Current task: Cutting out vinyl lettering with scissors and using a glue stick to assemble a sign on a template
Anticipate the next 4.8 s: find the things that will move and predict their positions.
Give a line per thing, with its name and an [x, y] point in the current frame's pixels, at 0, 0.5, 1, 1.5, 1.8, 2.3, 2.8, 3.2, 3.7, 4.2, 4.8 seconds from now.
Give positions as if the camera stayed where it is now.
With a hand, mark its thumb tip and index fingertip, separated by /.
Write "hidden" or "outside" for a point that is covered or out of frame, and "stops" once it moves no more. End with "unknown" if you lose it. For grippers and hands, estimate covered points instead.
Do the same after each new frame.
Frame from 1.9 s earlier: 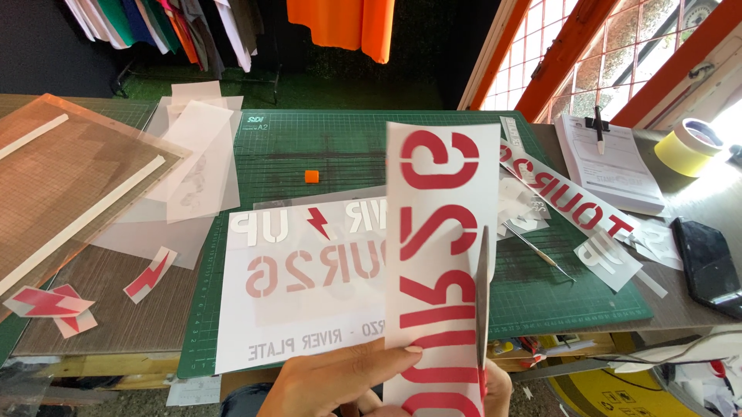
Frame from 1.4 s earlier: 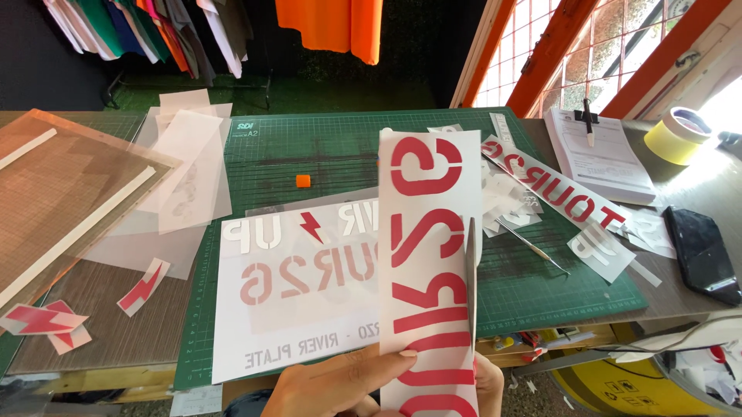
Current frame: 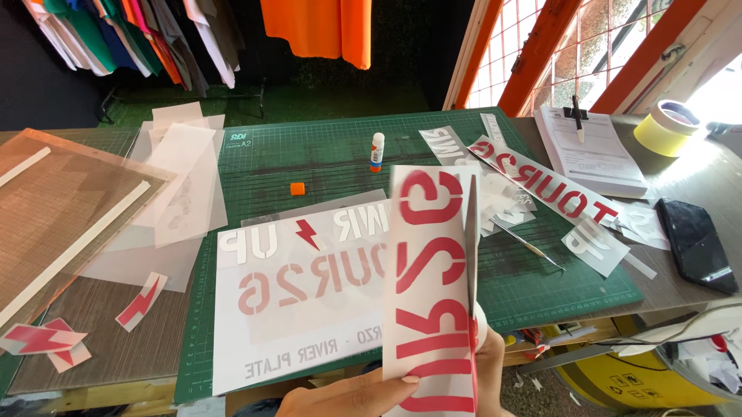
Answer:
red TOUR26 vinyl lettering strip: [431, 307] [428, 310] [436, 310] [439, 301] [442, 225] [260, 210] [249, 208] [286, 230] [337, 270] [335, 273] [332, 275]
red-handled scissors: hidden hidden [477, 272] [476, 265] [468, 168] [490, 236] [476, 256] stops
left hand: outside/[420, 374] outside/[423, 375] outside/[428, 390] outside/[427, 368] [426, 303]/[421, 243] [302, 304]/[277, 261] [336, 322]/[310, 270] [337, 335]/[314, 277] [243, 330]/[219, 303] [261, 336]/[260, 319] [264, 333]/[262, 320]

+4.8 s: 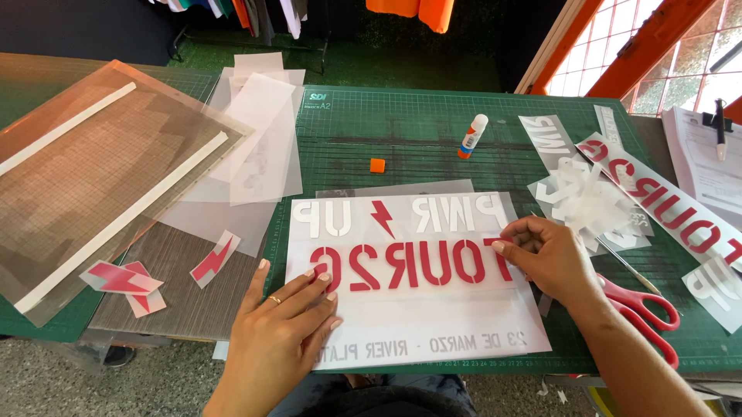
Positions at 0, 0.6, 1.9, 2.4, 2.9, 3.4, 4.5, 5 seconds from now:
red TOUR26 vinyl lettering strip: [409, 265] [409, 266] [408, 264] [408, 265] [408, 266] [407, 267] [402, 261] [391, 267]
left hand: [338, 318]/[336, 303] [333, 318]/[335, 306] [430, 368]/[417, 272] [430, 361]/[412, 274] [431, 362]/[411, 274] [429, 363]/[411, 273] [416, 266]/[403, 201] [372, 259]/[347, 206]
right hand: [495, 247]/[502, 242] [492, 248]/[503, 246] [472, 278]/[459, 254] [471, 277]/[457, 249] [473, 276]/[457, 246] [433, 232]/[449, 183] [404, 239]/[411, 199] [404, 234]/[414, 199]

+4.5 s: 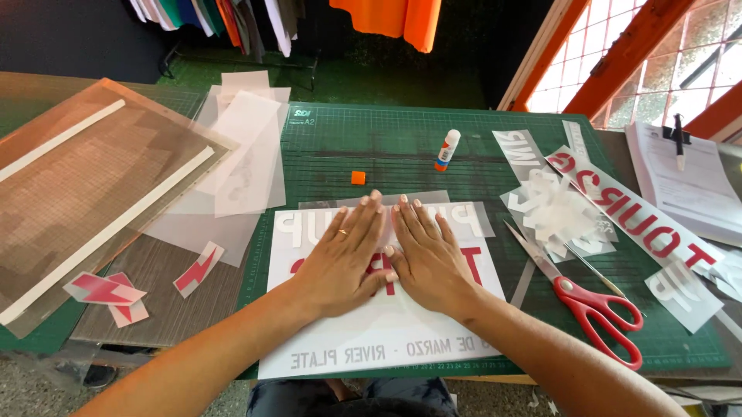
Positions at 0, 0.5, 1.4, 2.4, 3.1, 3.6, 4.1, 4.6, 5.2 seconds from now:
red TOUR26 vinyl lettering strip: [385, 271] [375, 277] [390, 275] [403, 272] [402, 274] [392, 275] [389, 271] [389, 270] [396, 273]
white and orange glue stick: [446, 151] [446, 151] [446, 151] [446, 151] [443, 154] [506, 316] [446, 296] [487, 278] [540, 294]
left hand: [397, 276]/[385, 214] [356, 270]/[332, 218] [384, 278]/[371, 222] [378, 298]/[400, 277] [405, 314]/[413, 284] [419, 289]/[433, 289] [417, 290]/[444, 284] [417, 288]/[441, 280] [399, 307]/[413, 290]
right hand: [386, 250]/[393, 212] [387, 245]/[397, 212] [481, 210]/[474, 187] [563, 295]/[568, 261] [431, 168]/[441, 155] [498, 328]/[513, 304] [446, 317]/[451, 320] [476, 285]/[478, 267] [528, 309]/[554, 300]

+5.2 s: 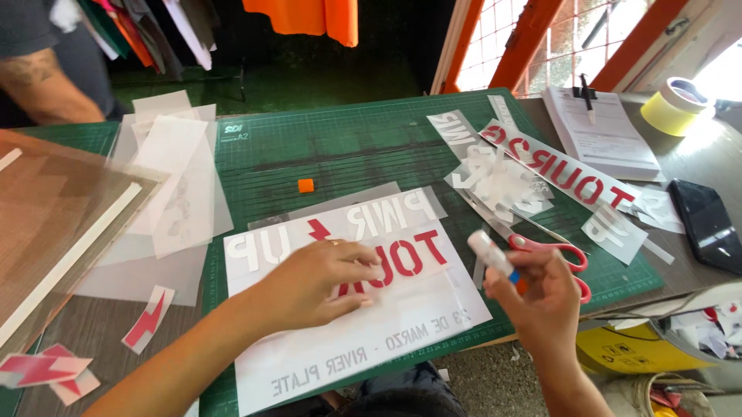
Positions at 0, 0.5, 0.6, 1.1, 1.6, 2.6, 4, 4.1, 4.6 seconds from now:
red TOUR26 vinyl lettering strip: [362, 271] [352, 278] [352, 277] [352, 274] [349, 270] [350, 264] [354, 269] [357, 264] [343, 263]
white and orange glue stick: [496, 259] [414, 321] [395, 328] [306, 329] [361, 304] [283, 323] [545, 226] [550, 226] [561, 228]
left hand: [371, 303]/[382, 283] [294, 340]/[301, 306] [293, 334]/[299, 313] [284, 308]/[303, 303] [276, 308]/[302, 298] [246, 310]/[284, 263] [389, 289]/[409, 234] [424, 302]/[445, 245] [439, 315]/[453, 257]
right hand: [489, 275]/[510, 262] [419, 324]/[405, 304] [396, 340]/[392, 314] [328, 341]/[311, 333] [363, 312]/[362, 290] [300, 332]/[288, 320] [531, 237]/[556, 219] [534, 238]/[555, 220] [546, 243]/[534, 230]

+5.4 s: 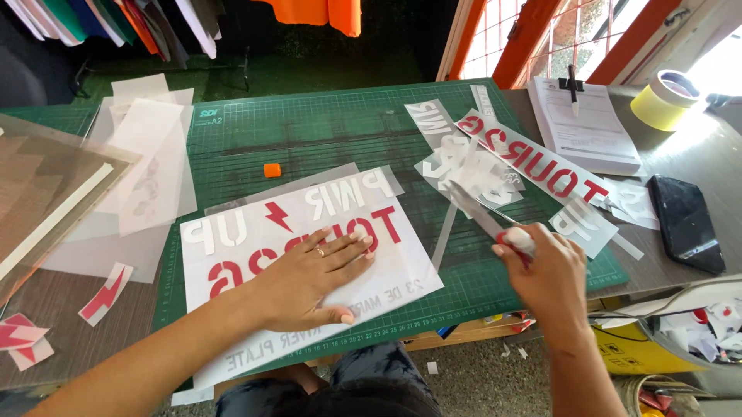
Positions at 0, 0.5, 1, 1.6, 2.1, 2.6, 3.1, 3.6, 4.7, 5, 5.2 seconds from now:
red TOUR26 vinyl lettering strip: [304, 253] [311, 241] [311, 230] stops
red-handled scissors: [506, 239] [593, 231] [592, 238] [581, 238] stops
white and orange glue stick: [519, 242] [612, 241] [618, 250] [602, 243] [538, 97] [499, 82] [497, 77] [487, 83] [520, 59] outside outside
white paper sign template: [307, 276] [312, 258] [315, 246] stops
narrow white date lettering strip: hidden hidden hidden hidden hidden [479, 96] [480, 96] [482, 94] [495, 93] [529, 62] [534, 25]
left hand: [352, 324]/[373, 262] [351, 299]/[377, 250] [348, 285]/[373, 239] [348, 285]/[371, 239] [349, 285]/[369, 241] [344, 282]/[369, 243] [347, 283]/[365, 235] [349, 284]/[369, 238] stops
right hand: [491, 251]/[513, 237] [587, 241]/[605, 236] [585, 249]/[594, 238] [574, 247]/[599, 245] [514, 127]/[531, 112] [475, 108]/[504, 93] [484, 102]/[501, 85] [471, 97]/[488, 92] [498, 75]/[505, 64] [548, 18]/outside [542, 0]/outside

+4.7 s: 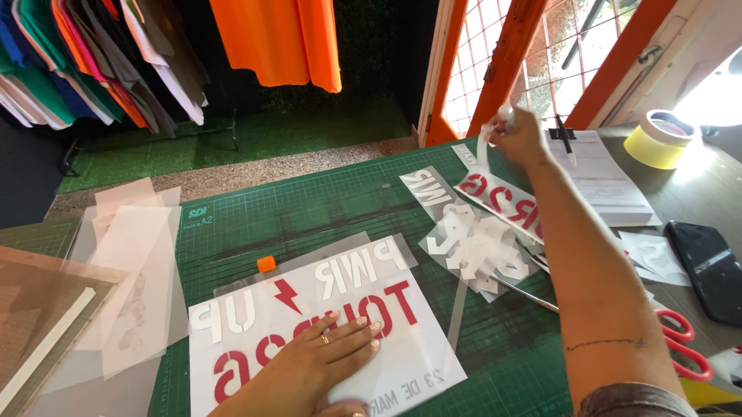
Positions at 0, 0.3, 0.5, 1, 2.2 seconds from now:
white and orange glue stick: [504, 117] [566, 62] [581, 78] outside outside
narrow white date lettering strip: [485, 151] [519, 130] [527, 116] outside outside
left hand: [366, 406]/[380, 346] [367, 414]/[382, 346] [365, 416]/[381, 350] outside outside
right hand: [485, 134]/[490, 123] [531, 87]/[545, 43] [531, 91]/[558, 86] outside outside

